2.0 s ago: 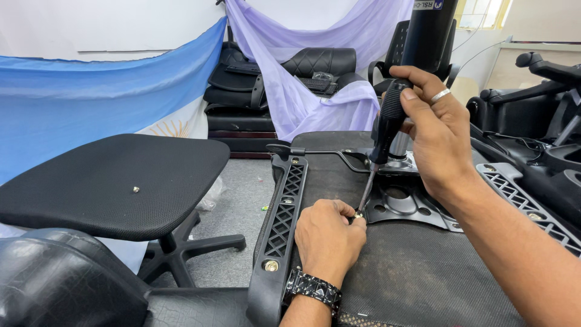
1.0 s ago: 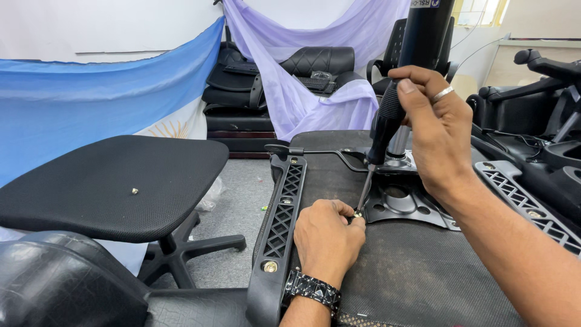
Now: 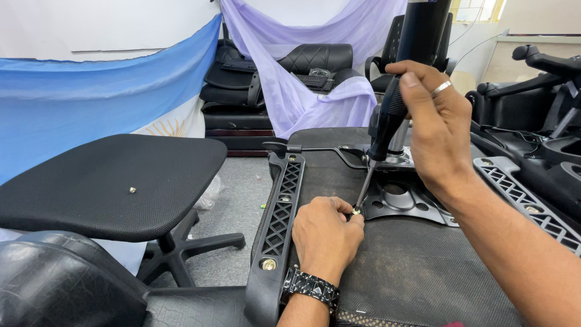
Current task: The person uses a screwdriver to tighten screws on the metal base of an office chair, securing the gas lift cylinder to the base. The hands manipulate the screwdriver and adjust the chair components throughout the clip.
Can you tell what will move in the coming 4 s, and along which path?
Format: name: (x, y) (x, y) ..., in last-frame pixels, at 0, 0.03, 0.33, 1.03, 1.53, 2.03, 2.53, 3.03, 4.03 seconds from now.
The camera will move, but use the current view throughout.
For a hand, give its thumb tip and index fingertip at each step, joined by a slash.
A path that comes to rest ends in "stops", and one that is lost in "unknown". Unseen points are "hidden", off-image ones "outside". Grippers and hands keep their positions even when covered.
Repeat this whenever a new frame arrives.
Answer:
right hand: (401, 87)/(390, 72) (398, 85)/(390, 70) (397, 83)/(388, 70) (391, 91)/(382, 72) (383, 94)/(387, 78) (395, 90)/(392, 72) (381, 94)/(387, 78) (395, 89)/(385, 72) (399, 88)/(388, 74)

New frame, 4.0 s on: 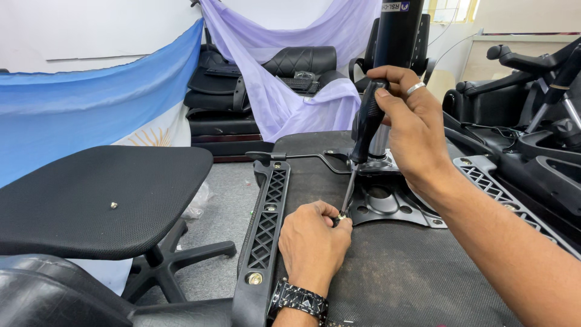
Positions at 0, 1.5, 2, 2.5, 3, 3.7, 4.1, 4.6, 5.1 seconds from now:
right hand: (379, 93)/(368, 79) (377, 84)/(364, 74) (360, 91)/(359, 74) (377, 90)/(367, 78) (369, 92)/(362, 78) (357, 94)/(361, 74) (359, 100)/(360, 79) (355, 99)/(358, 72) (359, 94)/(349, 71)

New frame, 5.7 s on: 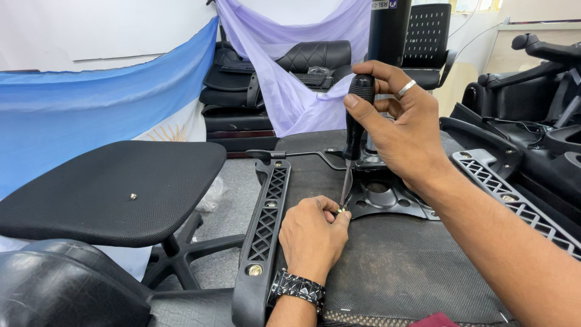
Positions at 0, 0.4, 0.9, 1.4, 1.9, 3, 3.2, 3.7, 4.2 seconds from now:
right hand: (347, 102)/(352, 70) (345, 102)/(349, 72) (353, 99)/(352, 73) (350, 101)/(356, 70) (357, 99)/(355, 68) (345, 94)/(346, 74) (350, 88)/(338, 67) (345, 94)/(348, 74) (348, 86)/(342, 66)

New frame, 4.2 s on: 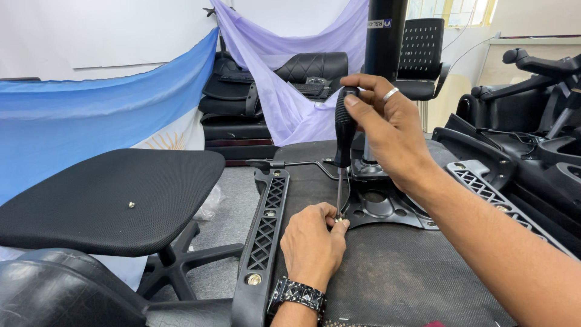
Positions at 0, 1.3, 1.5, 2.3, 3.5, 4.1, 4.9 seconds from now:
black-handled screwdriver: (343, 152) (417, 173) (410, 198) (426, 215) hidden hidden (416, 183)
small metal screw: (339, 220) (347, 202) (353, 202) (360, 195) outside hidden hidden
left hand: (344, 222)/(337, 217) (348, 204)/(340, 202) (354, 204)/(347, 202) (362, 203)/(355, 199) outside outside (417, 169)/(416, 204)
right hand: (345, 100)/(339, 80) (374, 113)/(353, 109) (343, 177)/(339, 175) (356, 187)/(358, 197) outside outside (445, 146)/(449, 145)

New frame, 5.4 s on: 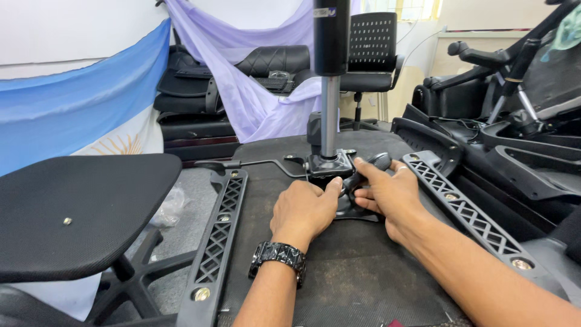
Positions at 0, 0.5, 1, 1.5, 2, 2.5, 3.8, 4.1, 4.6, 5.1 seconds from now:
black-handled screwdriver: (354, 182) (360, 185) (384, 174) (386, 172) (384, 176) (381, 174) (358, 166) (322, 159) (270, 151) (270, 157)
left hand: (336, 182)/(328, 210) (313, 199)/(300, 210) (309, 204)/(305, 204) (310, 202)/(303, 207) (313, 195)/(307, 205) (311, 198)/(302, 208) (323, 194)/(314, 179) (310, 179)/(306, 176) (283, 175)/(281, 162) (281, 173)/(280, 162)
right hand: (358, 157)/(378, 157) (373, 154)/(394, 155) (409, 146)/(431, 150) (413, 147)/(434, 151) (409, 152)/(431, 157) (408, 148)/(429, 151) (370, 142)/(421, 113) (324, 142)/(371, 99) (363, 145)/(361, 150) (352, 161)/(355, 158)

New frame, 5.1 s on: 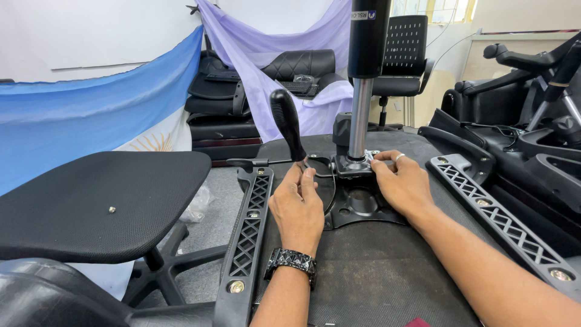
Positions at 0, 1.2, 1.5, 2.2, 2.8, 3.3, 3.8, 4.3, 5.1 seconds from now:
black-handled screwdriver: (299, 154) (315, 115) (318, 114) (320, 114) (322, 115) (326, 117) (328, 116) stops
left hand: (308, 170)/(307, 160) (322, 137)/(318, 135) (324, 139)/(321, 136) (321, 140)/(323, 138) (324, 140)/(325, 138) (326, 145)/(328, 144) (326, 160)/(324, 156) (329, 154)/(326, 148) (327, 153)/(328, 150)
right hand: (377, 162)/(379, 159) (315, 102)/(321, 85) (313, 103)/(321, 77) (312, 102)/(316, 63) (313, 103)/(319, 64) (313, 90)/(324, 71) (319, 89)/(323, 77) (324, 89)/(323, 77) (327, 86)/(328, 75)

